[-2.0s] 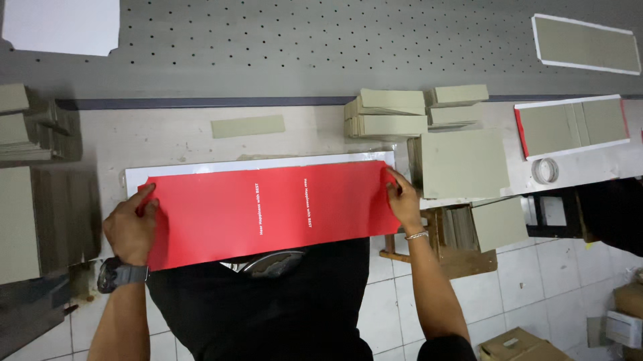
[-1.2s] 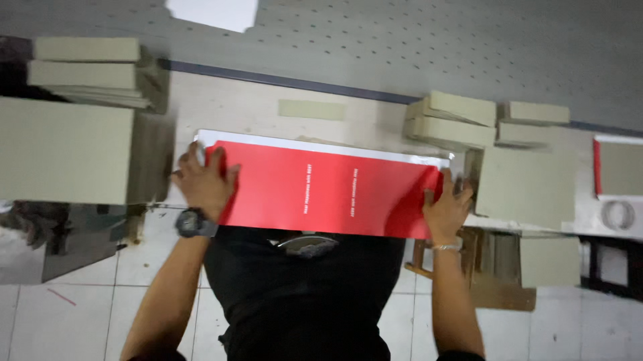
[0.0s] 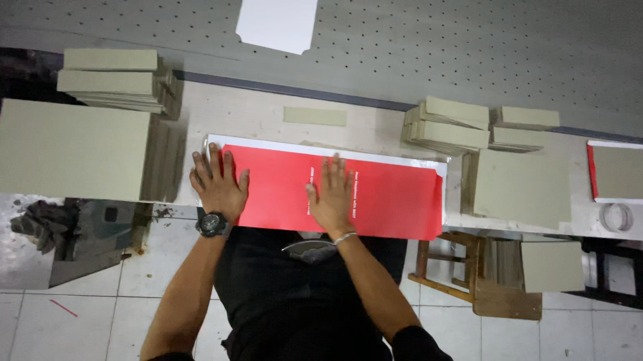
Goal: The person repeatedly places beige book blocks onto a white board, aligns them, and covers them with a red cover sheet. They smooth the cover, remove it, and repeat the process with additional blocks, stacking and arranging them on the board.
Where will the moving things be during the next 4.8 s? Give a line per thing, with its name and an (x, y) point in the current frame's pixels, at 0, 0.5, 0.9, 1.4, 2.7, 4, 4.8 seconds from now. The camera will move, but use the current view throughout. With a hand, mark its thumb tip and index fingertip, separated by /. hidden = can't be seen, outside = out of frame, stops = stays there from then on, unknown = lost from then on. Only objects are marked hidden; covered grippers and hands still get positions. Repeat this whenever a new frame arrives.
red cover sheet: (332, 193) (329, 192) (326, 197) (357, 180) (622, 66) stops
narrow cardboard strip: (315, 116) (315, 116) (315, 116) (315, 116) (315, 116) (346, 202) (345, 198)
left hand: (248, 171)/(228, 154) (248, 170)/(222, 149) (233, 219)/(239, 196) (191, 165)/(188, 149) (307, 126)/(305, 102) (325, 211)/(315, 213) (332, 213)/(331, 175)
right hand: (307, 185)/(325, 158) (300, 187)/(324, 155) (412, 237)/(418, 214) (492, 211)/(502, 202) (377, 138)/(380, 124) (339, 226)/(339, 232) (344, 211)/(347, 221)

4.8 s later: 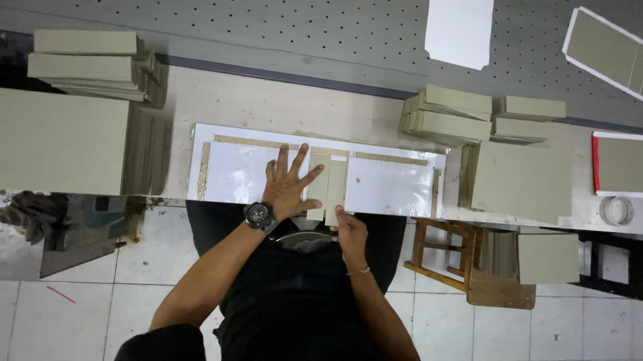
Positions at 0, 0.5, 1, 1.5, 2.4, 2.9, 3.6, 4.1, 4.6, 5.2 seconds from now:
beige cardboard panel: (521, 182) (521, 182) (521, 182) (521, 182) (597, 330) (597, 312) (395, 195) (392, 189) stops
beige cardboard panel: hidden hidden hidden hidden (524, 181) (537, 190) (243, 179) (257, 180) (259, 176) (259, 174)
left hand: (322, 207)/(322, 168) (320, 205)/(321, 165) (320, 186)/(319, 163) (394, 180)/(397, 163) (492, 211)/(504, 188) (484, 188)/(522, 191) (222, 214)/(247, 205) (237, 217)/(258, 205) (239, 209)/(259, 199) (268, 211)/(265, 183)
right hand: (335, 204)/(338, 214) (337, 201)/(335, 215) (332, 200)/(335, 212) (487, 231)/(500, 227) (567, 350)/(602, 358) (561, 338)/(603, 344) (380, 217)/(364, 206) (375, 220)/(365, 202) (291, 190)/(302, 163) (339, 175)/(344, 149)

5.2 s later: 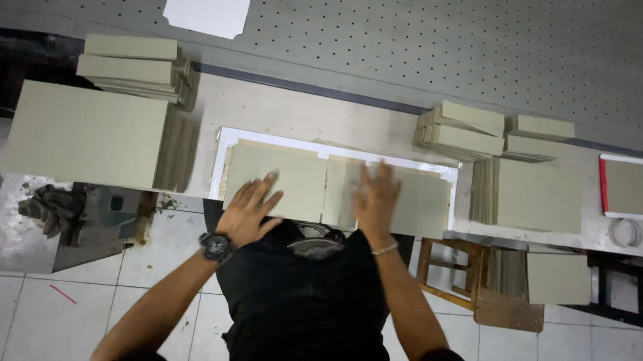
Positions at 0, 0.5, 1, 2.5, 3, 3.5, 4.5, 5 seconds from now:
red cover sheet: (206, 15) (206, 15) (206, 15) outside (341, 88) (397, 182) (341, 199) (336, 199)
left hand: (283, 219)/(283, 192) (342, 213)/(340, 175) (326, 172)/(327, 160) (291, 158)/(300, 148) (301, 119)/(270, 114) (258, 160)/(249, 147) (229, 175)/(240, 151) (225, 175)/(236, 151)
right hand: (353, 187)/(360, 163) (375, 201)/(388, 181) (373, 201)/(397, 177) (337, 22)/outside unknown

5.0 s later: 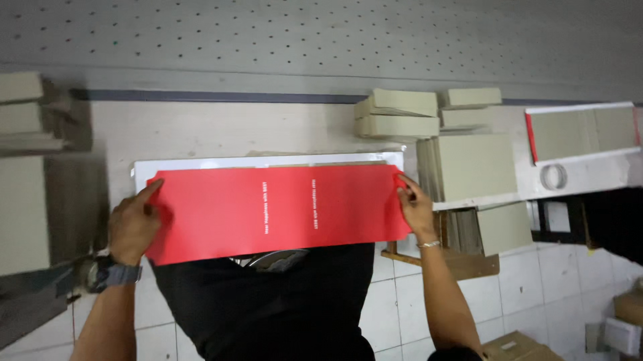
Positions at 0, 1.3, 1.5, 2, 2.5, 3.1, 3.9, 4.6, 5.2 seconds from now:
red cover sheet: (281, 212) (285, 214) (284, 213) (284, 217) (283, 211) (279, 220) (337, 192) (489, 41) (489, 41)
left hand: (151, 210)/(159, 180) (192, 196)/(162, 181) (188, 197)/(159, 182) (188, 197)/(159, 183) (190, 198)/(161, 182) (204, 236)/(153, 197) (147, 177)/(141, 148) (329, 127)/(322, 102) (389, 121)/(358, 129)
right hand: (399, 189)/(398, 176) (289, 188)/(305, 169) (201, 215)/(211, 180) (356, 190)/(374, 168) (254, 200)/(270, 168) (330, 227)/(358, 190) (473, 165)/(483, 150) (411, 137)/(421, 115) (442, 137)/(424, 144)

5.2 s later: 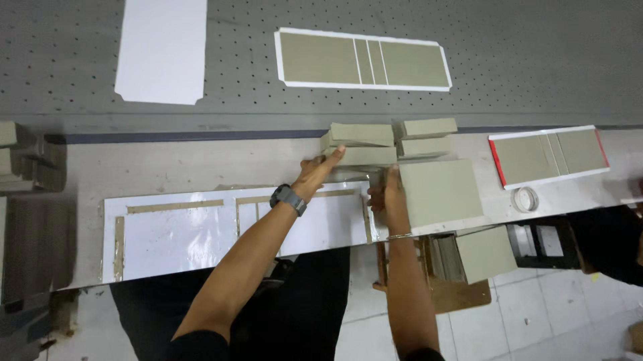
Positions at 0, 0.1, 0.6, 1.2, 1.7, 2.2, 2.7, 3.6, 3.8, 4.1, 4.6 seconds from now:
stack of cardboard strips: (362, 157) (367, 158) (356, 161) (275, 159) (242, 154) (247, 153) stops
narrow cardboard strip: hidden hidden hidden hidden hidden (273, 138) (289, 222) (270, 241) (269, 233) stops
narrow cardboard strip: hidden hidden hidden hidden hidden hidden (244, 145) (245, 243) (244, 238) (247, 234) (248, 230)
left hand: (344, 151)/(323, 160) (351, 145)/(322, 157) (342, 154)/(319, 158) (257, 150)/(240, 157) (225, 150)/(197, 139) (239, 164)/(226, 131) (240, 172)/(223, 151) (260, 262)/(252, 220) (259, 255)/(250, 213) (258, 255)/(253, 212) (272, 232)/(259, 208)
right hand: (396, 164)/(384, 171) (399, 158)/(380, 168) (376, 158)/(372, 172) (299, 152)/(306, 163) (263, 157)/(271, 129) (283, 157)/(289, 140) (283, 242)/(298, 225) (262, 247)/(266, 224) (262, 237)/(267, 215) (262, 234)/(268, 210) (393, 223)/(414, 201)

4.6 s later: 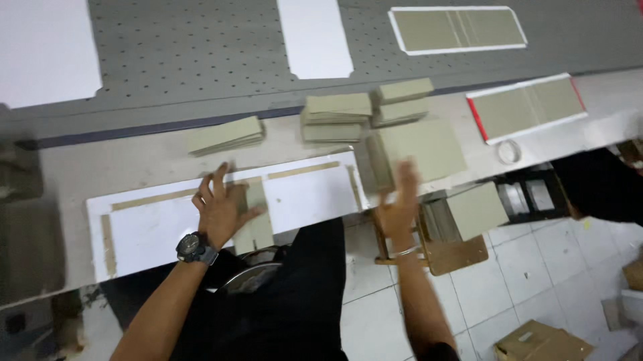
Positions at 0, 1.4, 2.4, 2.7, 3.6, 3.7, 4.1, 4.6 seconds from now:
beige cardboard panel: (424, 152) (365, 238) (313, 200) (309, 201) stops
beige cardboard panel: hidden (327, 170) (171, 237) (165, 237) (170, 233) (169, 233) (165, 233) (163, 232)
left hand: (260, 216)/(244, 194) (282, 195)/(319, 175) (138, 274)/(173, 251) (138, 274)/(167, 251) (165, 274)/(180, 247) (183, 271)/(182, 243) (226, 224)/(216, 196) (222, 220)/(214, 196)
right hand: (377, 188)/(394, 163) (365, 271)/(370, 259) (319, 236)/(318, 241) (300, 219)/(306, 206) (278, 207)/(281, 185) (277, 206)/(281, 184) (278, 202)/(280, 176) (254, 91)/(254, 57)

